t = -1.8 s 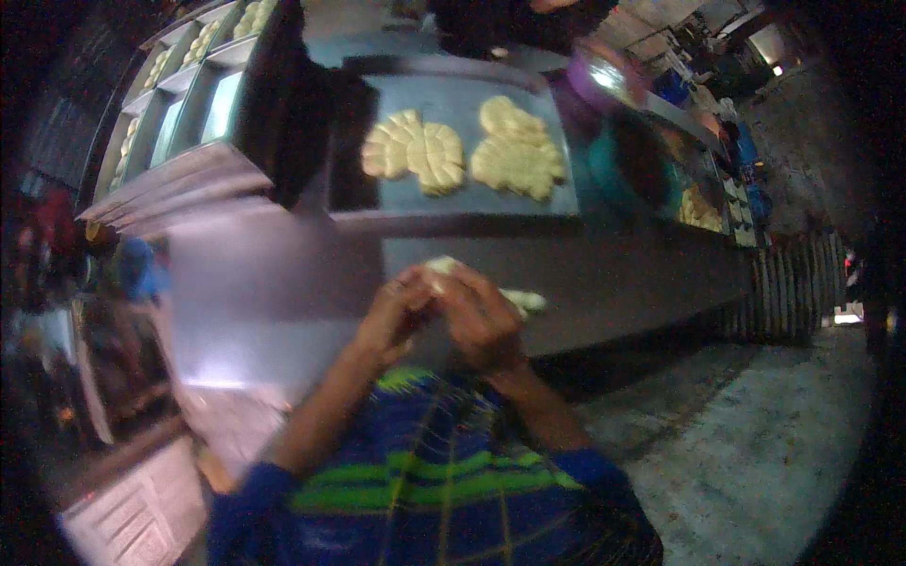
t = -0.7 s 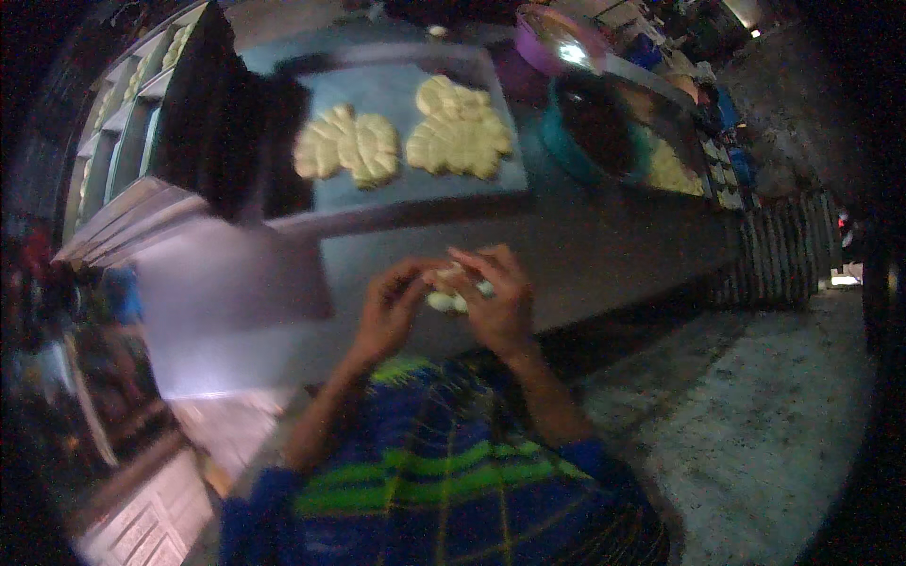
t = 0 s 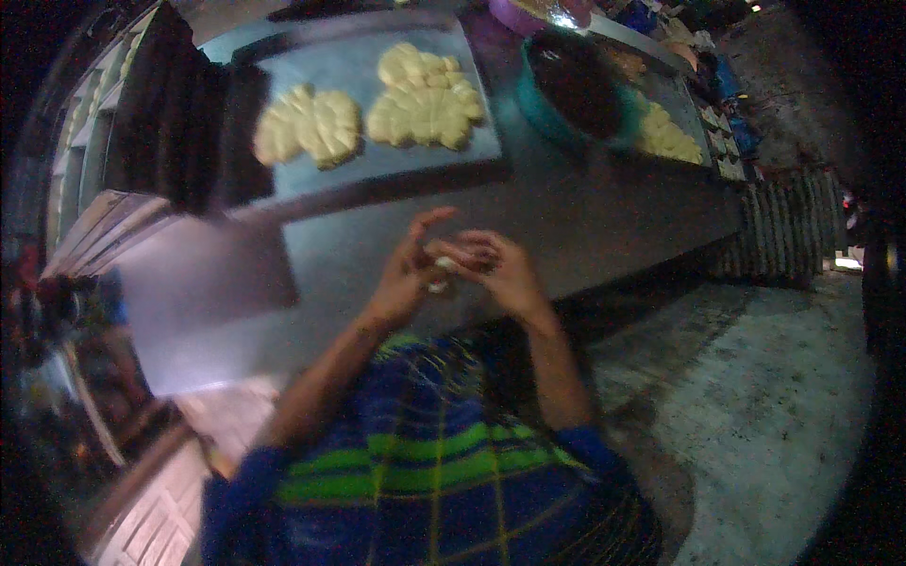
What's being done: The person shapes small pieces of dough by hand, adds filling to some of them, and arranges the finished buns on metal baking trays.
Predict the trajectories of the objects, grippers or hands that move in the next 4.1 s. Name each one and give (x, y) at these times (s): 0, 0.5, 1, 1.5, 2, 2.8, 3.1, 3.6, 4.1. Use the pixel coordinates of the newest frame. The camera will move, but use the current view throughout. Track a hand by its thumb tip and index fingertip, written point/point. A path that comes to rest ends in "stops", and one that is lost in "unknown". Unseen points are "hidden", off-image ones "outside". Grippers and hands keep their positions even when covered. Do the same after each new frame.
small filled dough bun: (444, 263) (457, 281) stops
small filled dough bun: hidden hidden (474, 111) (479, 107) (487, 182) (546, 242) (599, 133) (577, 124) (519, 160)
left hand: (457, 268)/(449, 217) (361, 246)/(355, 221) (330, 265)/(326, 247) (300, 282)/(296, 268) (405, 223)/(397, 205) (557, 256)/(550, 216) (453, 228)/(453, 219) (374, 260)/(374, 255) (471, 199)/(488, 200)
right hand: (459, 258)/(459, 243) (468, 294)/(462, 282) (480, 195)/(473, 183) (484, 118)/(477, 110) (495, 173)/(484, 158) (526, 235)/(500, 228) (603, 139)/(592, 122) (567, 128)/(556, 118) (526, 168)/(514, 128)

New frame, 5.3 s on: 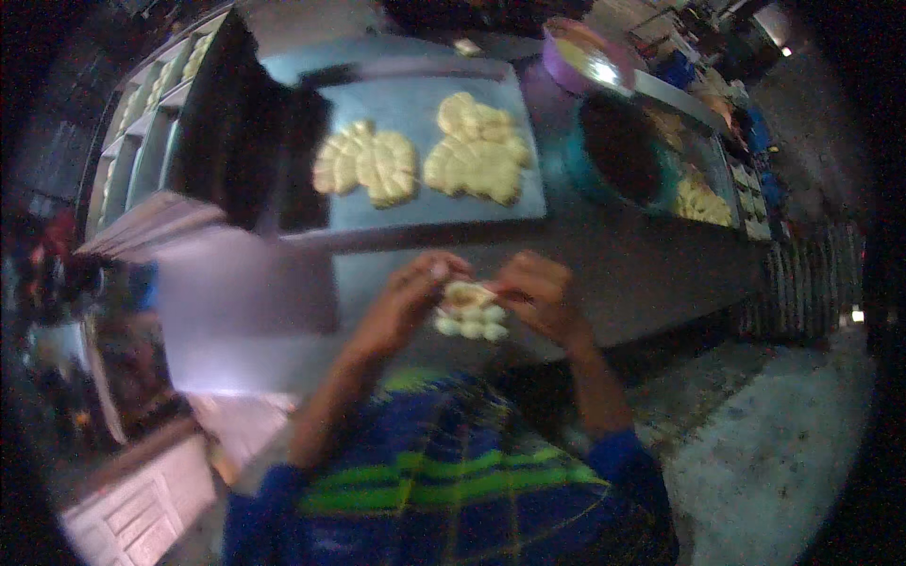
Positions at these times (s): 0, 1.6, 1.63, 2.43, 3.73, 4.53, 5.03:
small filled dough bun: (466, 297) (499, 292) (501, 296) (517, 321) (524, 315) stops
small filled dough bun: hidden hidden hidden hidden (531, 232) (553, 305) (635, 206)
left hand: (456, 282)/(461, 272) (488, 294)/(485, 291) (490, 295)/(487, 292) (449, 281)/(448, 248) (462, 259)/(464, 248) (580, 288)/(582, 274) (536, 275)/(535, 266)
right hand: (497, 303)/(485, 276) (500, 290)/(502, 283) (503, 290)/(506, 284) (515, 328)/(513, 313) (549, 226)/(544, 221) (534, 302)/(535, 278) (639, 215)/(638, 192)

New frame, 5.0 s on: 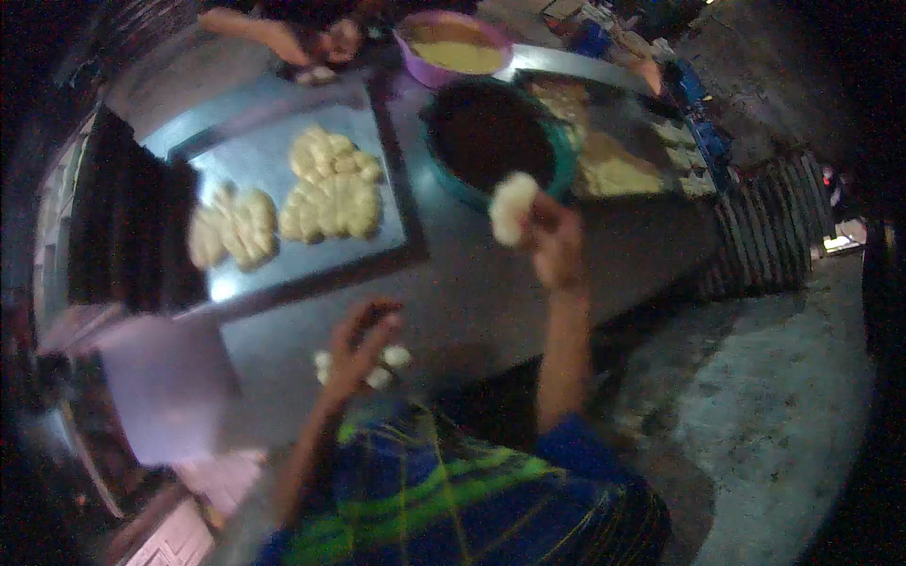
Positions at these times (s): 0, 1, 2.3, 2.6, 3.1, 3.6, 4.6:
small filled dough bun: (512, 208) (420, 267) (318, 358) (314, 353) (325, 346) (343, 344) (395, 363)
left hand: (390, 319)/(394, 307) (381, 303)/(410, 302) (307, 344)/(326, 341) (302, 349)/(322, 335) (324, 357)/(326, 331) (336, 345)/(346, 331) (395, 375)/(386, 327)
right hand: (518, 219)/(515, 191) (433, 273)/(416, 232) (344, 368)/(324, 351) (315, 379)/(305, 354) (340, 359)/(344, 345) (356, 365)/(339, 352) (407, 363)/(409, 334)

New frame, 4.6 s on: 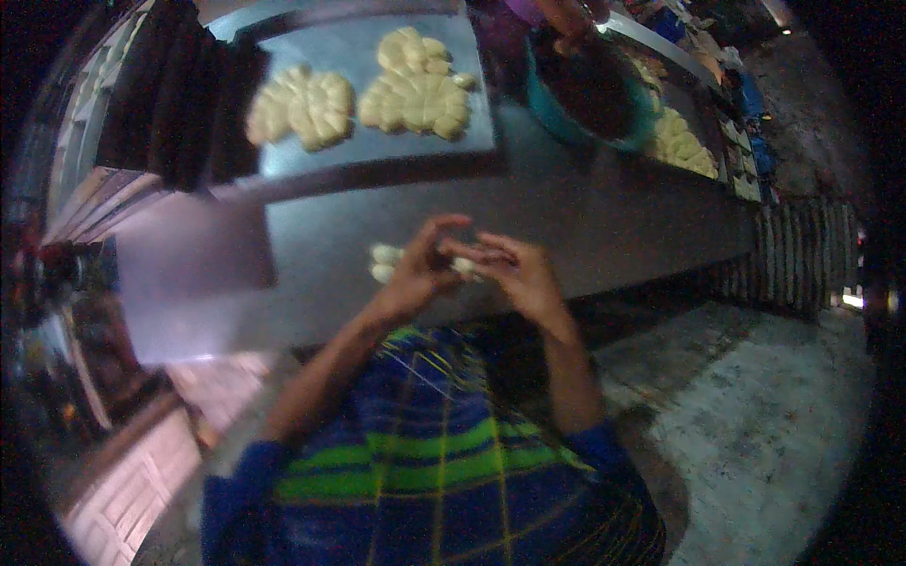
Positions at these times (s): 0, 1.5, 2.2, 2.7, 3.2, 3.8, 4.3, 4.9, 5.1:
cluster of shaped dough buns: (395, 263) (433, 287) (195, 190) (90, 152) (72, 154) (72, 154) (72, 154) hidden hidden
small filled dough bun: hidden hidden hidden hidden hidden (464, 89) (480, 123) (484, 208) (509, 244)
left hand: (466, 276)/(464, 224) (412, 290)/(429, 268) (208, 205)/(213, 202) (86, 167)/(78, 167) (60, 179)/(51, 167) (279, 272)/(280, 267) (366, 252)/(366, 253) (475, 159)/(459, 136) (523, 253)/(529, 230)
right hand: (476, 267)/(481, 238) (443, 296)/(444, 260) (229, 180)/(238, 156) (96, 136)/(87, 143) (107, 80)/(102, 68) (478, 108)/(475, 95) (485, 128)/(490, 118) (486, 213)/(482, 196) (497, 236)/(483, 214)

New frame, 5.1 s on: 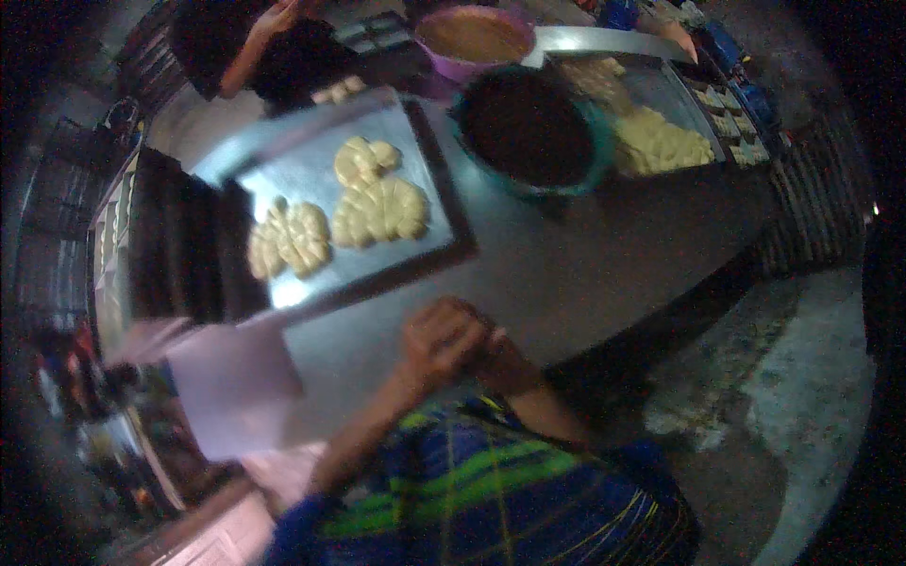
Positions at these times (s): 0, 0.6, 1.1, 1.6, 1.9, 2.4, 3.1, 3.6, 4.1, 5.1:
small filled dough bun: (464, 340) (537, 148) (538, 177) (458, 267) (427, 293) (410, 333) (387, 327) (391, 329) (409, 342) (405, 352)
left hand: (484, 342)/(482, 321) (408, 333)/(412, 331) (391, 347)/(396, 346) (422, 294)/(449, 286) (383, 307)/(417, 299) (391, 343)/(393, 331) (365, 340)/(372, 323) (368, 336)/(378, 321) (394, 357)/(395, 354) (305, 378)/(302, 352)
right hand: (449, 338)/(434, 319) (535, 153)/(542, 157) (535, 179)/(524, 179) (456, 277)/(443, 235) (441, 307)/(432, 277) (416, 332)/(402, 316) (384, 346)/(379, 323) (398, 358)/(376, 348) (399, 351)/(402, 342) (420, 259)/(412, 241)

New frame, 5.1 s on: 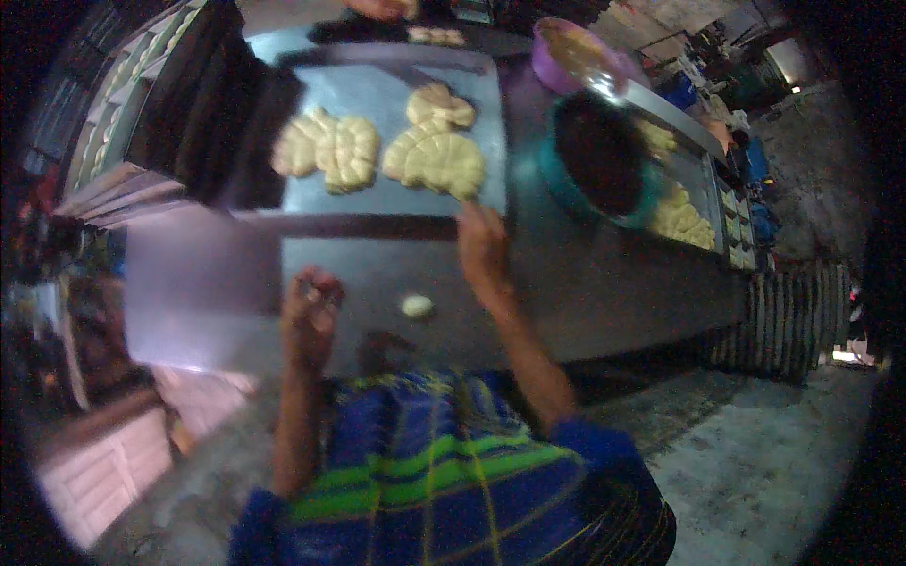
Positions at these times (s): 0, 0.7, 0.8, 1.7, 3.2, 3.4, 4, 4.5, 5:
small filled dough bun: (466, 188) (461, 254) (446, 273) (597, 201) (469, 249) (466, 251) (445, 284) (433, 272) (428, 263)
left hand: (310, 294)/(313, 265) (387, 259)/(386, 243) (434, 259)/(424, 232) (425, 284)/(428, 280) (425, 246)/(447, 245) (427, 243)/(440, 240) (433, 272)/(438, 269) (418, 276)/(427, 265) (418, 266)/(423, 256)
right hand: (464, 223)/(465, 204) (469, 257)/(466, 236) (469, 277)/(454, 262) (604, 209)/(605, 186) (490, 258)/(494, 222) (482, 271)/(492, 235) (474, 289)/(466, 268) (437, 289)/(449, 261) (440, 303)/(436, 273)

